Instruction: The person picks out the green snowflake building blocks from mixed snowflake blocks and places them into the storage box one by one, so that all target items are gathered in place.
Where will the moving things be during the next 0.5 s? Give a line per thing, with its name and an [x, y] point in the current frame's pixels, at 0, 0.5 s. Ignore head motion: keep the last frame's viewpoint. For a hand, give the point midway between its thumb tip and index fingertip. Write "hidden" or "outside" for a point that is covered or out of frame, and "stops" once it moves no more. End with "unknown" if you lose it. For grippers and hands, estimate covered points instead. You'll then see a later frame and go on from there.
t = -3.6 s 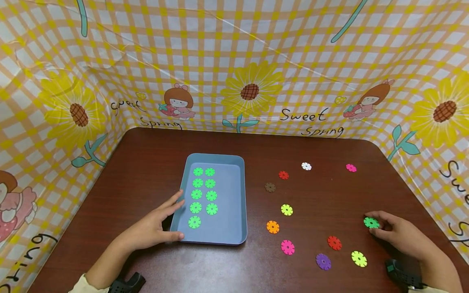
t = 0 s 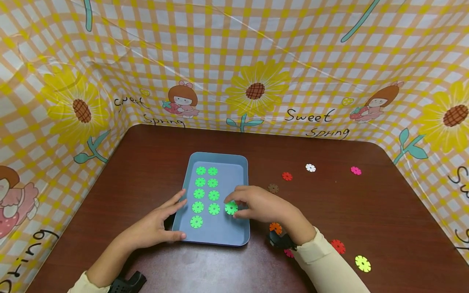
green snowflake block: [232, 208] [218, 219]
right hand: [242, 210] [230, 220]

